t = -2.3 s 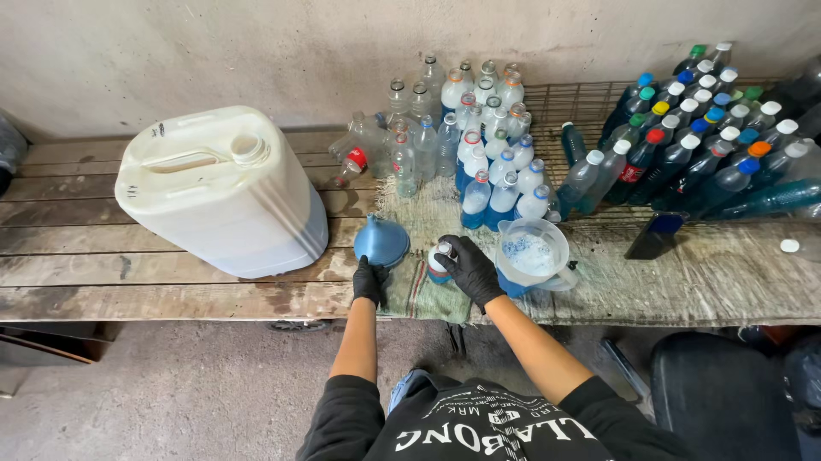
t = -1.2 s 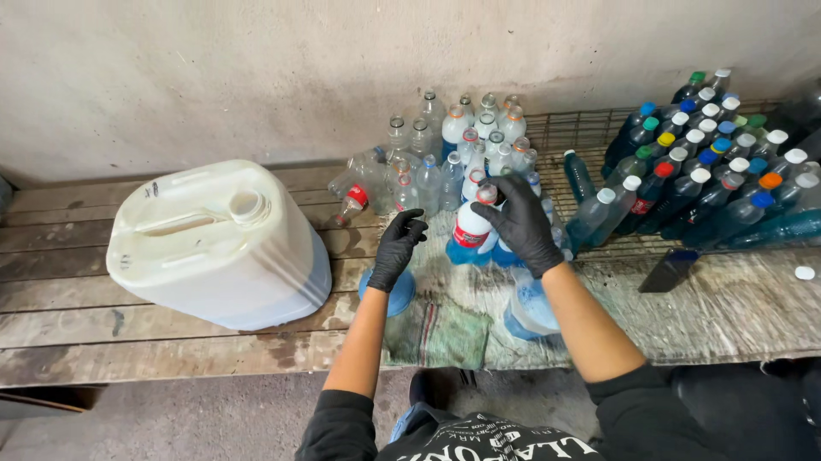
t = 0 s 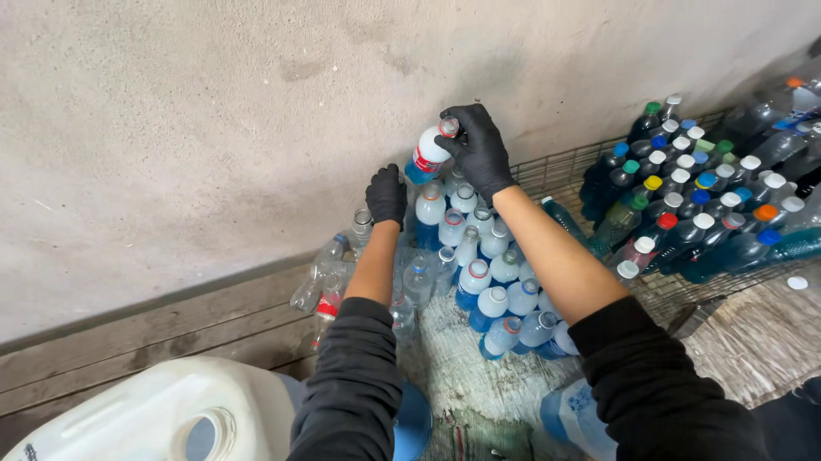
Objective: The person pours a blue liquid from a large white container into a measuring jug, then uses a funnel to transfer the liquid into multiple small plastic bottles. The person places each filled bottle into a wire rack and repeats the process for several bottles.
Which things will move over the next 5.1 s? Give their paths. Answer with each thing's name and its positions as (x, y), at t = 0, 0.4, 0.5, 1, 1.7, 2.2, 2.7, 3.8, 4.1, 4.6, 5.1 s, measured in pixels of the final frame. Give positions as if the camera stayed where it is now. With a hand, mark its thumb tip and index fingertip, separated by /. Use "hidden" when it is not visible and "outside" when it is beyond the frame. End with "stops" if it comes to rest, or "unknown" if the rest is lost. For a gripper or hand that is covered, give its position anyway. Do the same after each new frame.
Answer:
blue plastic funnel: (410, 420) (410, 420) (410, 420) (410, 420) (410, 420) (410, 420) hidden (473, 368) (507, 384) (474, 373) (470, 372)
small red-labelled bottle of blue liquid: (431, 151) (423, 149) (414, 152) (405, 200) (410, 219) stops
small clear plastic bottle: (403, 205) (386, 181) (372, 178) (351, 201) (366, 261) (422, 363) outside (446, 448) (471, 436) (466, 424) (457, 424)
left hand: (402, 183)/(394, 171) (375, 164)/(366, 142) (360, 162)/(350, 140) (326, 216)/(309, 194) (339, 284)/(321, 264) (420, 379)/(402, 354) outside/(397, 459) (462, 448)/(446, 419) (481, 440)/(459, 408) (476, 416)/(462, 400) outside/(409, 430)
right hand: (436, 135)/(445, 110) (425, 131)/(434, 108) (414, 133)/(421, 111) (397, 184)/(396, 169) (405, 202)/(402, 184) (419, 296)/(413, 281) (365, 439)/(342, 421) (484, 411)/(494, 401) (488, 453)/(488, 403) (475, 438)/(476, 378) (478, 413)/(466, 364)

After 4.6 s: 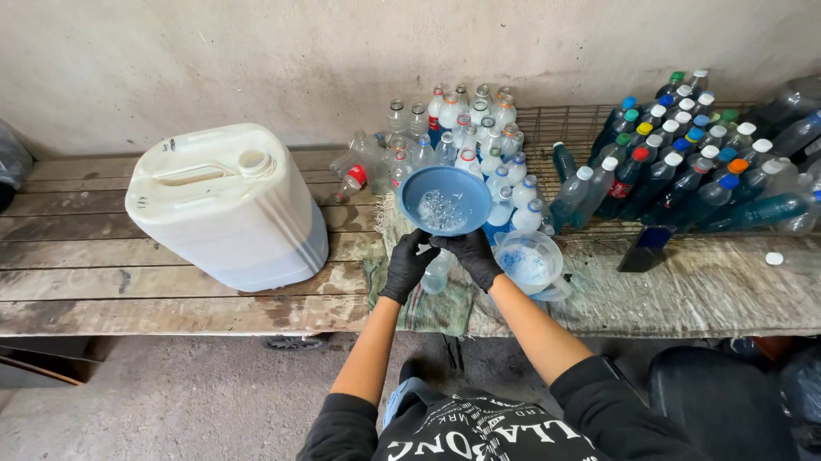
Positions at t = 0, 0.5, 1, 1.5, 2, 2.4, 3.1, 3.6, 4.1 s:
blue plastic funnel: (445, 204) (445, 212) (431, 211) (438, 210) (424, 212) (418, 208) (420, 211) stops
translucent measuring jug: (529, 262) (529, 262) (529, 262) (529, 262) (517, 264) (523, 257) (514, 216) (516, 212) (518, 209)
left hand: (441, 248)/(434, 234) (391, 220)/(384, 197) (403, 221)/(388, 181) (409, 223)/(399, 178) (397, 223)/(387, 180) (389, 216)/(381, 175) (392, 211)/(384, 178) stops
right hand: (430, 240)/(445, 206) (439, 231)/(443, 207) (471, 257)/(474, 237) (551, 275)/(559, 274) (531, 271)/(533, 277) (563, 250)/(561, 263) (518, 178)/(544, 160) (515, 180)/(531, 162) (512, 177)/(527, 155)

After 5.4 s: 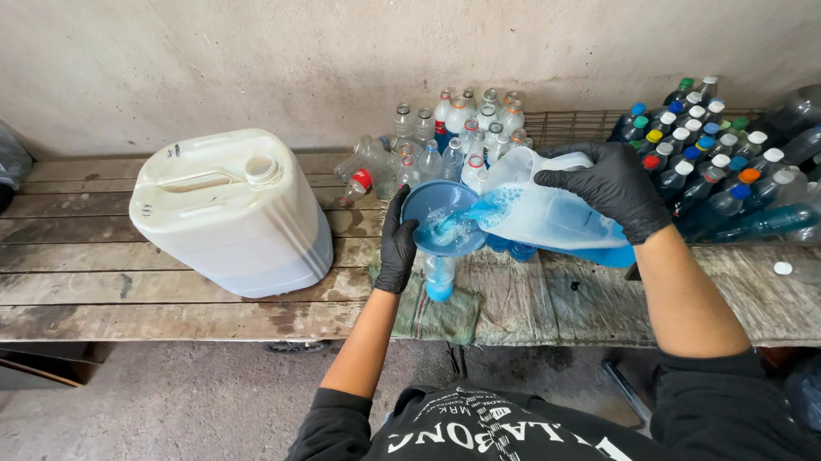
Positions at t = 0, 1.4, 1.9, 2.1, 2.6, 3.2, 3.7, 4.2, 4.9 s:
translucent measuring jug: (549, 209) (546, 209) (548, 209) (548, 210) (546, 216) (550, 243) (507, 251) (506, 265) (515, 268)
left hand: (414, 220)/(404, 183) (412, 224)/(403, 184) (412, 223)/(403, 183) (411, 224)/(403, 184) (412, 225)/(404, 185) (411, 226)/(401, 186) (408, 229)/(397, 189) (403, 232)/(393, 193) (401, 232)/(391, 194)
right hand: (534, 177)/(547, 158) (530, 176)/(543, 154) (530, 177)/(544, 156) (531, 178)/(543, 157) (545, 178)/(558, 159) (576, 213)/(586, 218) (537, 237)/(532, 256) (538, 261)/(527, 271) (554, 275)/(559, 272)

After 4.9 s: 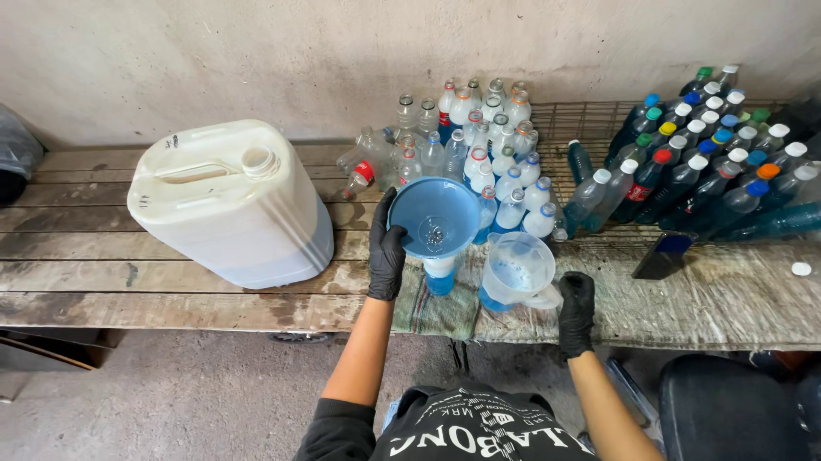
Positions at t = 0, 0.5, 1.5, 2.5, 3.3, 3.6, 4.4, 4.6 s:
blue plastic funnel: (435, 218) (431, 222) (399, 233) (389, 254) stops
small clear plastic bottle: (440, 274) (440, 274) (439, 273) (440, 274) (452, 231) (456, 115) (446, 72) (447, 83)
left hand: (399, 230)/(390, 191) (396, 234)/(387, 192) (365, 239)/(390, 249) (379, 258)/(373, 268) (420, 208)/(421, 199) (417, 164)/(419, 154) (425, 103)/(425, 94) (420, 102)/(418, 94)
right hand: (557, 276)/(563, 272) (458, 255)/(464, 239) (431, 266)/(436, 251) (432, 270)/(437, 254) (451, 213)/(456, 195) (464, 101)/(472, 77) (448, 59)/(455, 43) (445, 73)/(454, 61)

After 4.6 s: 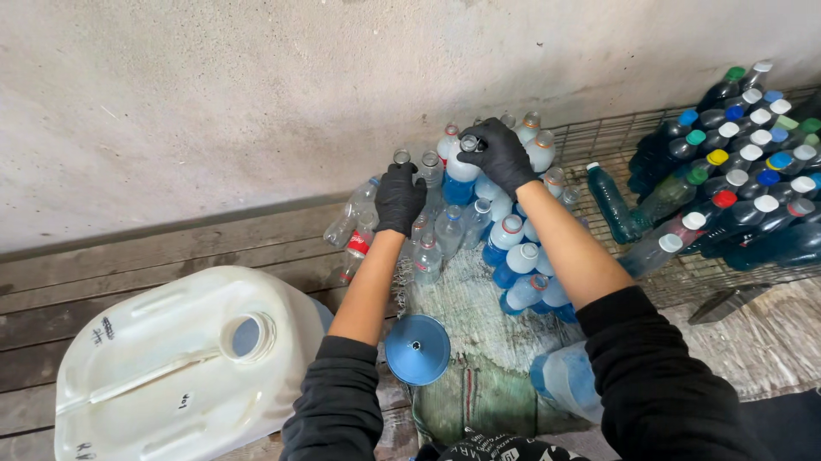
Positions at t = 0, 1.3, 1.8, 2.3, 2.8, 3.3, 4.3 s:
small clear plastic bottle: (462, 170) (462, 169) (448, 180) (443, 175) (436, 169) (433, 167) (451, 184)
left hand: (420, 180)/(415, 168) (407, 191)/(396, 187) (420, 181)/(414, 179) (422, 184)/(416, 181) (420, 187)/(415, 184) stops
right hand: (453, 151)/(461, 133) (454, 152)/(461, 135) (441, 166)/(444, 151) (434, 161)/(440, 147) (430, 156)/(432, 137) (430, 153)/(429, 127) (448, 169)/(444, 157)

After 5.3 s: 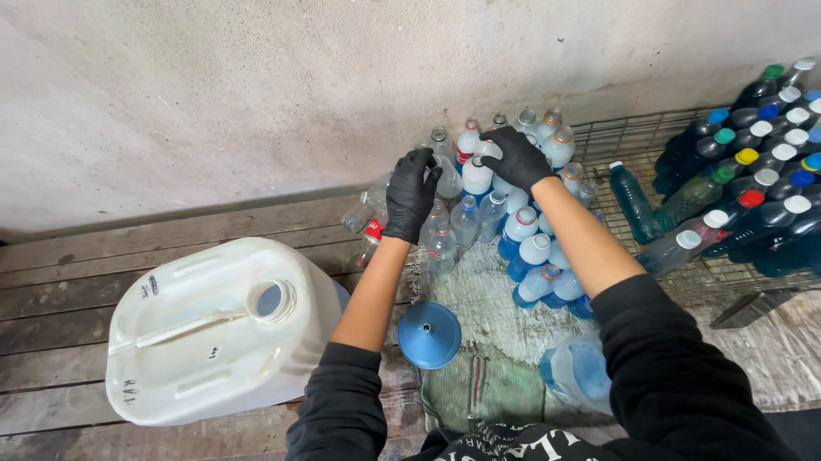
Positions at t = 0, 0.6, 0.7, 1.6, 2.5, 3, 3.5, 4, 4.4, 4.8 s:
blue plastic funnel: (428, 334) (428, 334) (428, 334) (420, 325) (504, 304) (502, 328) (499, 346) (515, 374) (519, 366) (522, 377)
small clear plastic bottle: (443, 177) (459, 243) (458, 276) (417, 402) (496, 375) (492, 375) (521, 448) hidden hidden hidden
left hand: (438, 172)/(433, 167) (449, 223)/(441, 211) (453, 258)/(445, 242) (412, 381)/(399, 365) (502, 352)/(493, 332) (495, 352)/(483, 334) (488, 432)/(468, 373) (529, 419)/(487, 392) (537, 413)/(482, 367) (535, 418)/(482, 375)
right hand: (480, 158)/(479, 138) (503, 264)/(496, 245) (485, 291)/(476, 277) (425, 313)/(419, 305) (499, 347)/(498, 313) (507, 335)/(499, 319) (514, 330)/(500, 326) (564, 429)/(554, 402) (613, 413)/(623, 371) (595, 379)/(600, 356)

